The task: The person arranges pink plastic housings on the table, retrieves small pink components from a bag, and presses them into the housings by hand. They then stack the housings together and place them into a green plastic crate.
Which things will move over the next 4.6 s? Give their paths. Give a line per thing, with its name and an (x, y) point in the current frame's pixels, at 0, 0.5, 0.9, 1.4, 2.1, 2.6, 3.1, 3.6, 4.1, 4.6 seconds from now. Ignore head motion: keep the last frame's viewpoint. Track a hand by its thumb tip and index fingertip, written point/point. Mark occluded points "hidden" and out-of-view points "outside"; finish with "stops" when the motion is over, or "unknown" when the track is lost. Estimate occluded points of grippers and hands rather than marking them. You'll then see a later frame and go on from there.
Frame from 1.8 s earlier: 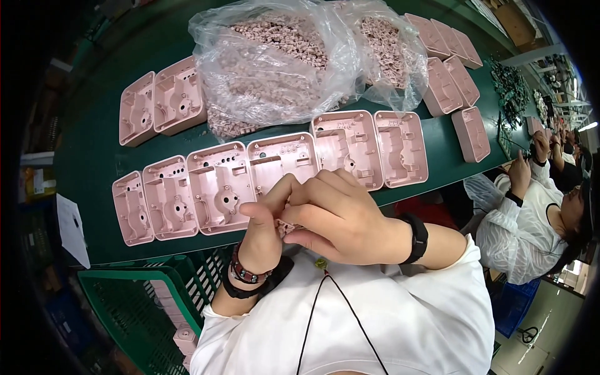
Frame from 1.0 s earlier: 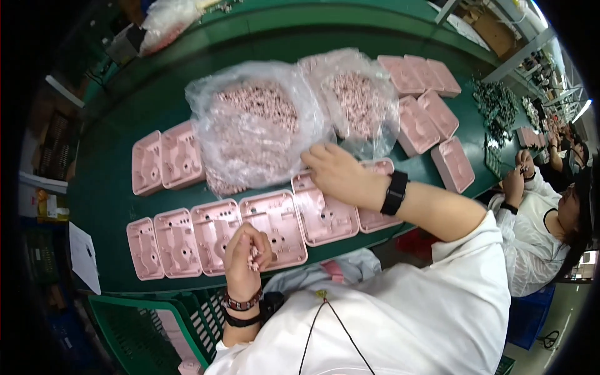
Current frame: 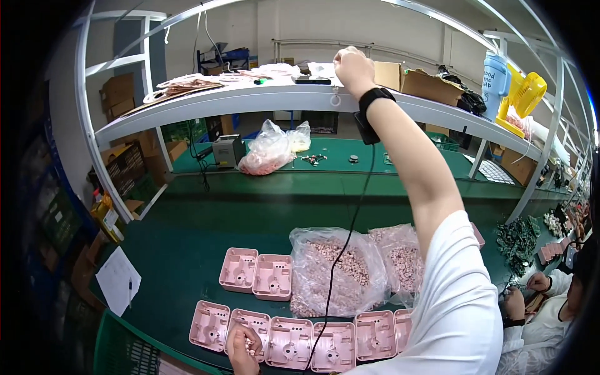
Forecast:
pink plastic housing: (209, 325) (209, 325) (186, 310) (171, 311) (222, 332) (260, 332) stops
pink plastic housing: (249, 324) (249, 324) (251, 331) (241, 331) (310, 337) (324, 327) stops
pink plastic housing: (289, 342) (289, 342) (273, 343) (267, 343) (334, 348) (341, 342) stops
pink plastic housing: (333, 347) (333, 347) (318, 350) (306, 353) (370, 357) (382, 345) stops
pink plastic housing: (376, 335) (376, 335) (367, 337) (357, 341) (414, 336) (415, 328) stops
pink plastic housing: (404, 328) (404, 328) (407, 332) (405, 331) (446, 329) (433, 320) stops
handful of pink button strips: (249, 346) hidden hidden hidden hidden (389, 343) (380, 358) (376, 355) (358, 355) (338, 350)
small pink button strip: hidden hidden hidden hidden hidden hidden (402, 339) (393, 346) (419, 321) hidden
left hand: (229, 325)/(244, 337) (210, 309)/(209, 321) (182, 303)/(177, 310) (160, 293)/(151, 299) (218, 314)/(208, 324) (392, 313)/(397, 346) (391, 330)/(395, 348) (390, 348)/(387, 349) (358, 329)/(358, 342) (332, 324)/(338, 340)
right hand: (334, 60)/(337, 60) (417, 331)/(414, 320) (420, 346)/(428, 326) (417, 343)/(424, 325) (450, 336)/(459, 320) (384, 354)/(390, 340) (397, 346)/(404, 336) (402, 351)/(406, 345) (424, 318)/(422, 316) (425, 318)/(418, 316)

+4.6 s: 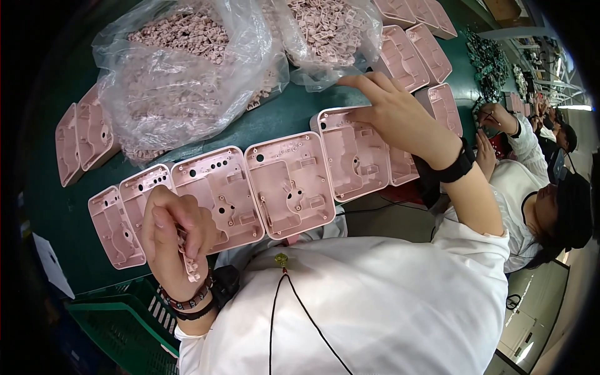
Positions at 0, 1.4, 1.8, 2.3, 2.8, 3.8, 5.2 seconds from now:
handful of pink button strips: (188, 258) (199, 267) (247, 246) (240, 232) (249, 230) hidden (155, 254)
small pink button strip: hidden hidden hidden (267, 207) (289, 210) hidden hidden
left hand: (151, 207)/(185, 223) (165, 219)/(195, 232) (212, 193)/(248, 221) (214, 183)/(242, 202) (275, 216)/(281, 210) (169, 224)/(184, 213) (148, 247)/(168, 247)
right hand: (370, 122)/(357, 115) (369, 126)/(357, 119) (282, 257)/(267, 238) (270, 226)/(270, 206) (299, 210)/(293, 200) (228, 167)/(227, 160) (178, 251)/(162, 241)

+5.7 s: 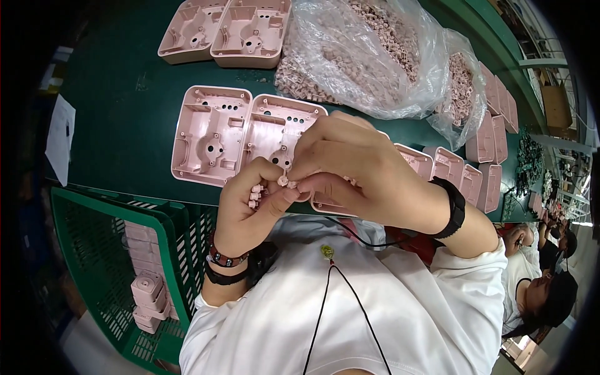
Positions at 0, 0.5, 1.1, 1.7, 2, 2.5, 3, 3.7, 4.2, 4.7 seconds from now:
handful of pink button strips: (256, 195) (224, 193) (170, 198) (212, 193) (229, 202) hidden hidden (173, 220) (217, 200) (235, 188)
small pink button strip: hidden (202, 170) (164, 193) (222, 186) (222, 184) (233, 204) hidden hidden hidden hidden
left hand: (298, 192)/(288, 185) (218, 160)/(213, 152) (157, 225)/(177, 173) (230, 199)/(232, 173) (206, 189)/(247, 188) (205, 188)/(256, 198) (229, 178)/(242, 175) (143, 196)/(173, 178) (150, 169)/(213, 125) (270, 170)/(257, 135)
right hand: (303, 188)/(304, 178) (314, 114)/(310, 109) (307, 114)/(305, 111) (265, 161)/(250, 148) (244, 203)/(226, 189) (254, 211)/(236, 195) (241, 149)/(238, 138) (242, 87)/(237, 86) (231, 198)/(216, 181) (268, 163)/(254, 146)

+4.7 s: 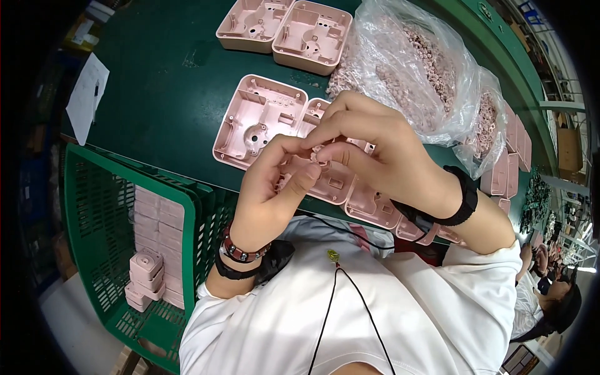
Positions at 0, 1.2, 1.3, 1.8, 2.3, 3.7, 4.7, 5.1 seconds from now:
handful of pink button strips: (284, 180) (138, 199) (137, 199) (142, 192) (144, 192) (175, 158) (139, 189) (139, 190)
small pink button strip: hidden hidden hidden hidden hidden (183, 138) outside hidden
left hand: (324, 169)/(312, 134) (89, 212)/(110, 180) (92, 213)/(111, 183) (100, 201)/(117, 173) (104, 199)/(119, 173) (146, 154)/(172, 134) (114, 205)/(123, 191) (119, 206)/(128, 200)
right hand: (324, 162)/(316, 144) (332, 18)/(329, 14) (328, 22)/(323, 19) (333, 26)/(328, 22) (335, 24)/(332, 21) (178, 150)/(173, 124) outside (280, 6)/(279, 3)

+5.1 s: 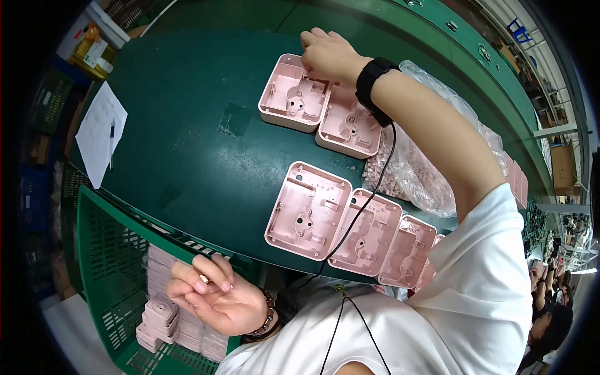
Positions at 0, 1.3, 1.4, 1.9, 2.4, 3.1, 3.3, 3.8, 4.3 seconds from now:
handful of pink button strips: (204, 278) (334, 177) hidden hidden hidden hidden hidden hidden hidden
left hand: (183, 294)/(193, 288) (330, 162)/(324, 143) (464, 159)/(466, 153) (474, 94)/(449, 88) (529, 180)/(509, 159) (466, 241)/(477, 247) (467, 241)/(475, 250) (474, 232)/(464, 253) (438, 278)/(433, 275)
right hand: (313, 70)/(312, 67) (506, 235)/(506, 220) (490, 206)/(488, 200) (461, 169)/(462, 157) (474, 151)/(473, 147) (464, 274)/(471, 266) (464, 282)/(475, 274) (500, 270)/(498, 269) (472, 271)/(471, 268)

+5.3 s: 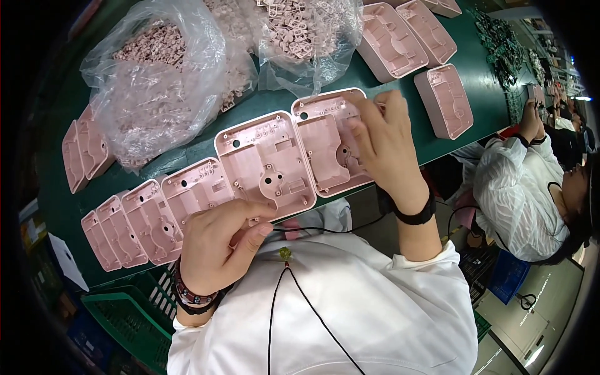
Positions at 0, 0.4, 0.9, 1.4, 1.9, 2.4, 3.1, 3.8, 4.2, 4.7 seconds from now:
pink plastic housing: (333, 142) (329, 134) (329, 134) (337, 142) (338, 153) (340, 152) (341, 152) (331, 128) stops
handful of small pink buttons: hidden (296, 213) hidden hidden hidden hidden hidden (247, 212) (243, 223) (239, 235)
small pink button: hidden (350, 180) (353, 216) (352, 116) (305, 122) (310, 123) hidden hidden hidden hidden
left hand: (265, 225)/(266, 213) (334, 215)/(329, 200) (348, 214)/(347, 241) (324, 192)/(317, 178) (319, 205)/(310, 191) (319, 206)/(312, 187) (320, 203)/(310, 188) (184, 152)/(283, 145) (235, 211)/(282, 216) (223, 213)/(247, 248)
right hand: (348, 126)/(350, 98) (379, 174)/(332, 113) (356, 227)/(349, 211) (363, 127)/(369, 120) (323, 121)/(322, 114) (342, 119)/(331, 116) (334, 119)/(316, 115) (279, 226)/(261, 211) (267, 230)/(271, 211) (259, 244)/(242, 241)

